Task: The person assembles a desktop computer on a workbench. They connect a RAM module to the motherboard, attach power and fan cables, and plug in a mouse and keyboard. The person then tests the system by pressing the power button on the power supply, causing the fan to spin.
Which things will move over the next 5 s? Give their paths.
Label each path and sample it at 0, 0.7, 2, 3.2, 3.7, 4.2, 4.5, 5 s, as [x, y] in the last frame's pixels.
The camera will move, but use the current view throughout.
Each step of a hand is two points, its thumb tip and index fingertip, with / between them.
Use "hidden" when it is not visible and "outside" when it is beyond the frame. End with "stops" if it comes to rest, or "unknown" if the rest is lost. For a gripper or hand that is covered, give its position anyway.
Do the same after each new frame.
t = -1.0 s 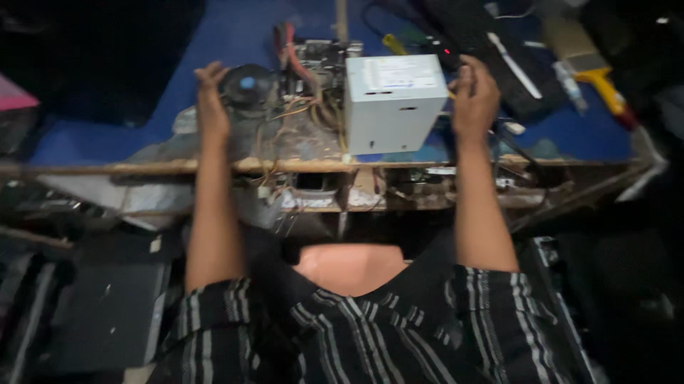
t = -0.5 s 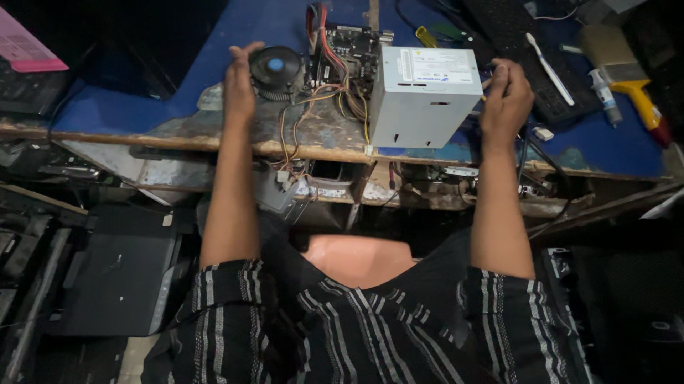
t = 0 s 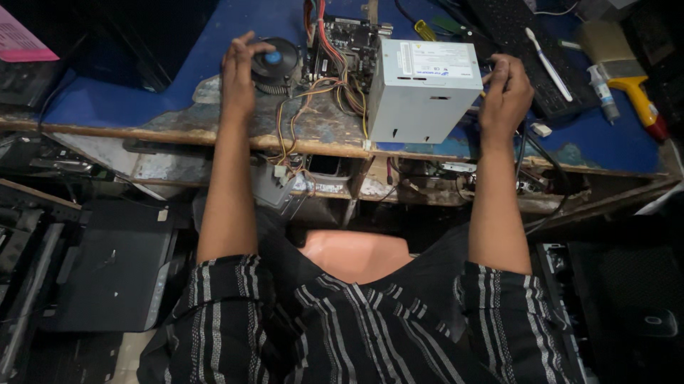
left hand: [234, 20]/[277, 32] [236, 21]/[276, 28] [239, 21]/[277, 29] [241, 20]/[278, 30] [242, 20]/[278, 27] [241, 19]/[278, 27] [278, 33]/[263, 9] [312, 71]/[291, 25]

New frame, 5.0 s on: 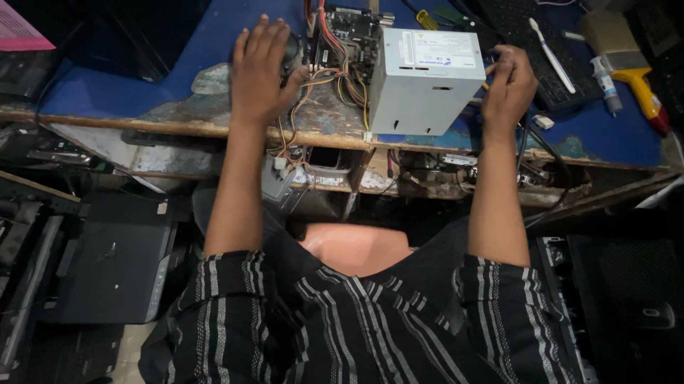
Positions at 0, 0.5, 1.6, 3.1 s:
left hand: [312, 61]/[291, 13] [249, 19]/outside [258, 28]/[257, 4] [233, 28]/outside
right hand: [508, 42]/[494, 43] [509, 45]/[494, 46] [503, 45]/[489, 51] [499, 46]/[482, 57]

